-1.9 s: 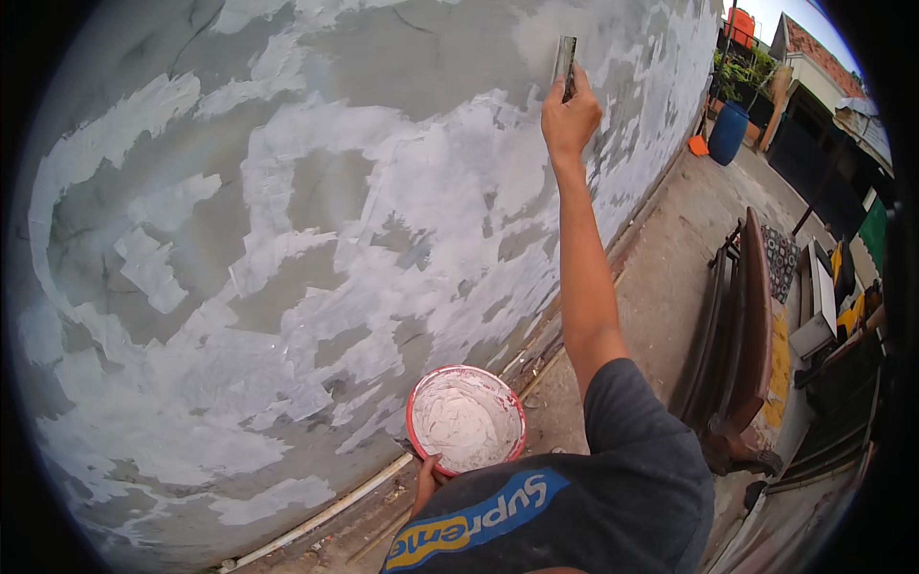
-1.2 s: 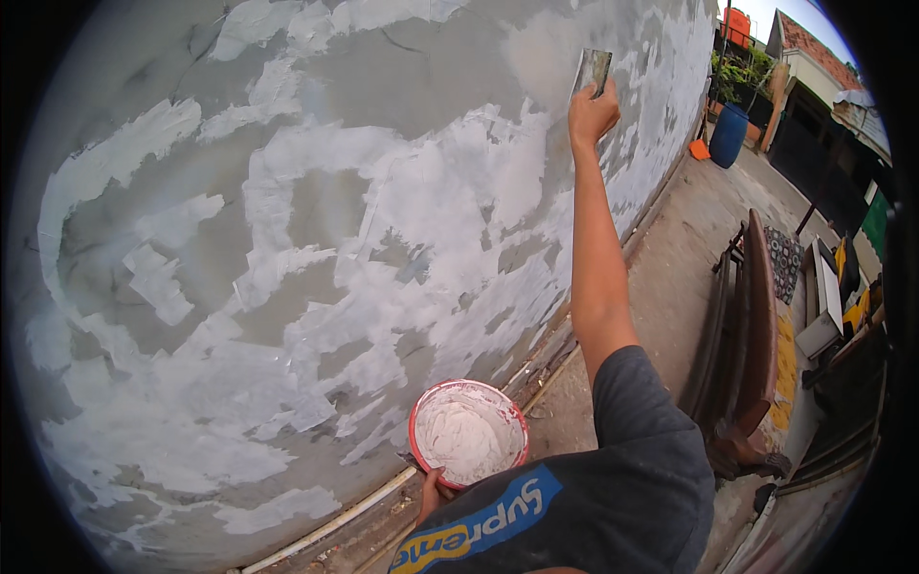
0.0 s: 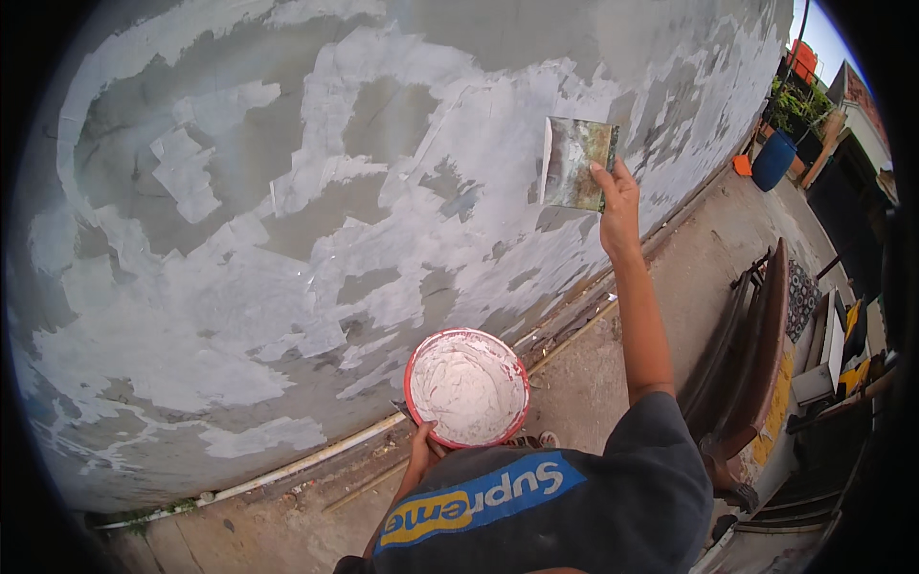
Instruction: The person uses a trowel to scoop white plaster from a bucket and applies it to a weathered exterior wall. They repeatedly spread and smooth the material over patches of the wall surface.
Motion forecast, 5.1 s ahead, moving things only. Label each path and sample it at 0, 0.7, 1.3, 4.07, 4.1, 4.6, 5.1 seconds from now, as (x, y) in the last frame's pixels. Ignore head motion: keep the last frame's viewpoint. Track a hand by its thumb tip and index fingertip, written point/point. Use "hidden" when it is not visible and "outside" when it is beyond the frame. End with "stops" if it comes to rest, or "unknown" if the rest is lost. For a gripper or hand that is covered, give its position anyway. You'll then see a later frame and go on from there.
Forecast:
red plaster bucket: (467, 389) (460, 384) (542, 416) (503, 435) (500, 432) (501, 409) (502, 386)
flat metal trowel: (577, 164) (537, 388) (559, 415) (598, 277) (606, 247) outside outside
narrow putty knife: (402, 409) (384, 422) (471, 457) hidden hidden hidden hidden
left hand: (435, 421)/(437, 408) (435, 442)/(427, 426) (530, 472)/(474, 449) (486, 480)/(485, 459) (484, 477)/(486, 457) unknown
right hand: (593, 167)/(589, 147) (561, 392)/(537, 397) (571, 409)/(555, 404) (615, 282)/(590, 259) (626, 247)/(604, 222) outside outside

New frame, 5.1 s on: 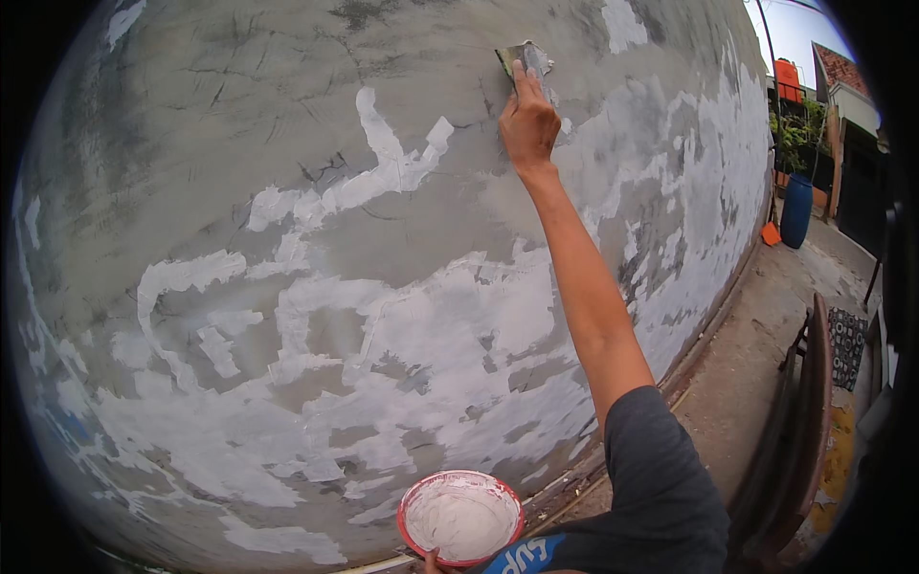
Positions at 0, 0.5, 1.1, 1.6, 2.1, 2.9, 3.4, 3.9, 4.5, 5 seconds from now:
red plaster bucket: (490, 523) (492, 504) (476, 507) (482, 506) (498, 498) (497, 498) (499, 495) (503, 493) stops
flat metal trowel: (521, 63) (577, 58) (443, 90) (531, 65) (492, 47) (536, 33) (443, 115) (514, 90) (548, 97) (537, 95)
right hand: (518, 93)/(519, 62) (584, 69)/(583, 58) (459, 107)/(449, 89) (535, 76)/(531, 58) (495, 66)/(491, 42) (544, 48)/(544, 40) (477, 128)/(458, 113) (529, 126)/(518, 96) (556, 117)/(550, 98) (550, 122)/(540, 94)

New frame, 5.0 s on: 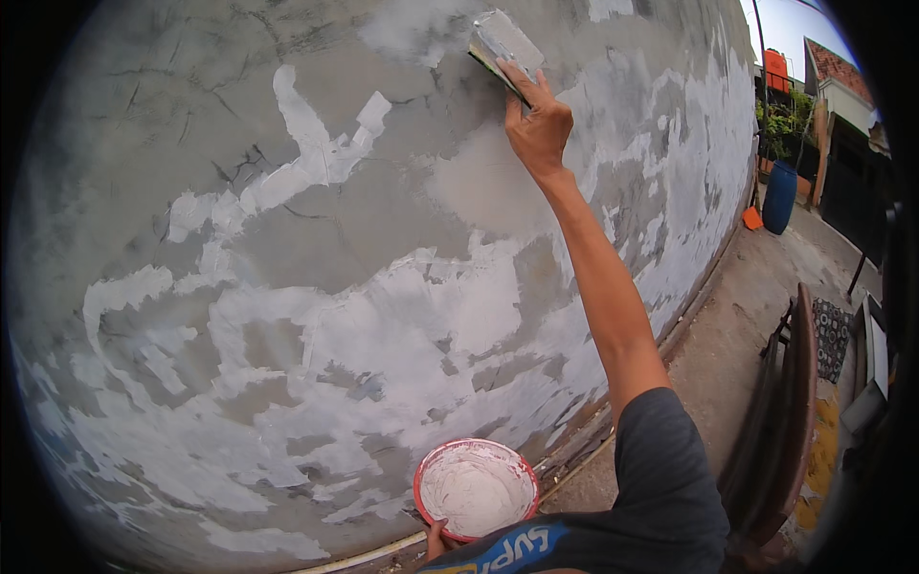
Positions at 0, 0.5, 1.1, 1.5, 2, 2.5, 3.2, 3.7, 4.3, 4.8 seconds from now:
flat metal trowel: (497, 63) (528, 40) (475, 57) (452, 109) (491, 57) (541, 52) (490, 105) (566, 57) (496, 102) (551, 56)
right hand: (513, 94)/(499, 62) (537, 54)/(544, 43) (503, 77)/(490, 57) (475, 147)/(455, 117) (504, 78)/(493, 56) (552, 68)/(552, 57) (510, 142)/(499, 109) (580, 73)/(580, 64) (515, 131)/(504, 112) (563, 72)/(563, 61)

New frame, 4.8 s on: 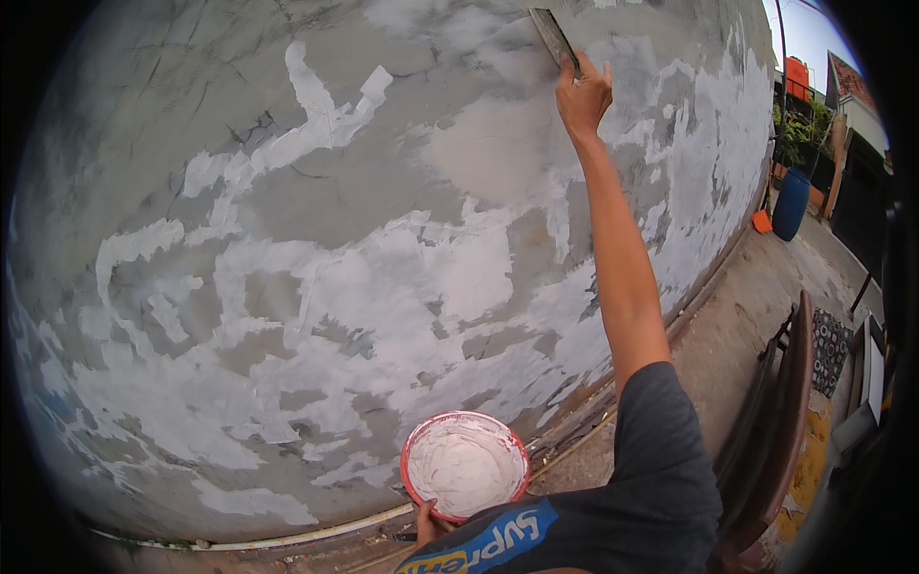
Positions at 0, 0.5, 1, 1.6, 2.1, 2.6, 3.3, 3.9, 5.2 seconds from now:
flat metal trowel: (553, 39) (585, 36) (581, 44) (573, 45) (601, 42) (539, 51) (483, 72) (571, 35) (409, 110)
left hand: (434, 502)/(432, 485) (429, 497)/(428, 483) (433, 491)/(436, 478) (428, 498)/(431, 484) (436, 491)/(440, 478) (434, 494)/(436, 481) (433, 498)/(436, 483) (430, 500)/(430, 485) (415, 506)/(420, 495)
right hand: (563, 54)/(565, 44) (584, 54)/(588, 40) (587, 62)/(590, 55) (573, 61)/(577, 53) (602, 60)/(604, 55) (551, 69)/(546, 55) (514, 95)/(515, 73) (572, 54)/(576, 51) (432, 157)/(423, 117)

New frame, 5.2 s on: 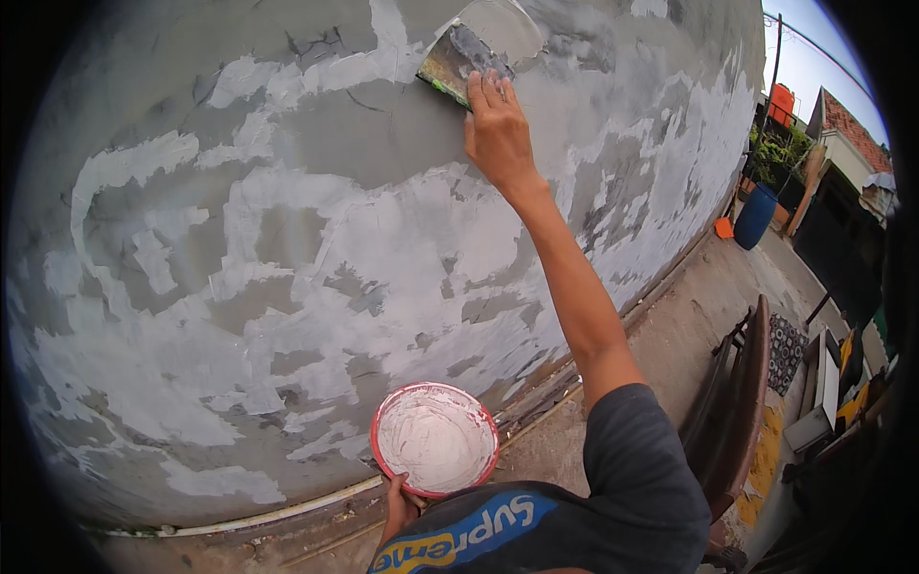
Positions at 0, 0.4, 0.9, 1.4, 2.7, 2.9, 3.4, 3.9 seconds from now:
flat metal trowel: (461, 65) (485, 116) (443, 121) (550, 14) (491, 63) (539, 38) (497, 59) (468, 104)
right hand: (474, 114)/(476, 75) (504, 159)/(497, 136) (456, 150)/(460, 122) (568, 35)/(567, 13) (511, 90)/(506, 68) (549, 61)/(552, 44) (519, 92)/(515, 64) (497, 133)/(491, 108)

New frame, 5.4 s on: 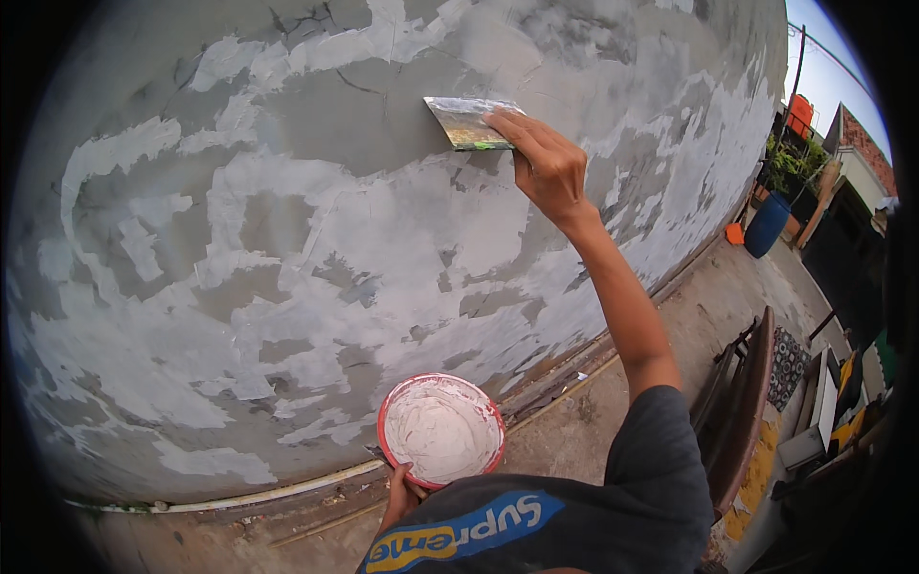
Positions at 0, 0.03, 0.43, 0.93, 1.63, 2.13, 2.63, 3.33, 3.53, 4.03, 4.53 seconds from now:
red plaster bucket: (441, 432) (443, 432) (447, 433) (438, 434) (420, 436) (426, 434) (428, 432) (421, 434) stops
flat metal trowel: (472, 122) (478, 115) (437, 120) (591, 62) (454, 84) (595, 83) (483, 91) (531, 78) (481, 82) (555, 61) (453, 91)
narrow putty knife: (376, 451) (377, 450) (379, 452) (370, 450) (355, 452) (360, 451) (360, 447) (354, 450) stops
left hand: (410, 466)/(413, 454) (411, 467)/(413, 454) (412, 468)/(409, 454) (404, 466)/(408, 452) (387, 468)/(391, 454) (391, 468)/(392, 456) (391, 466)/(391, 449) (386, 468)/(385, 453) stops
right hand: (524, 124)/(502, 97) (526, 128)/(505, 99) (464, 157)/(448, 116) (587, 84)/(601, 65) (469, 132)/(456, 89) (579, 107)/(593, 88) (501, 134)/(501, 98) (527, 104)/(535, 85) (498, 113)/(503, 90) (550, 87)/(560, 68) (467, 141)/(454, 99)

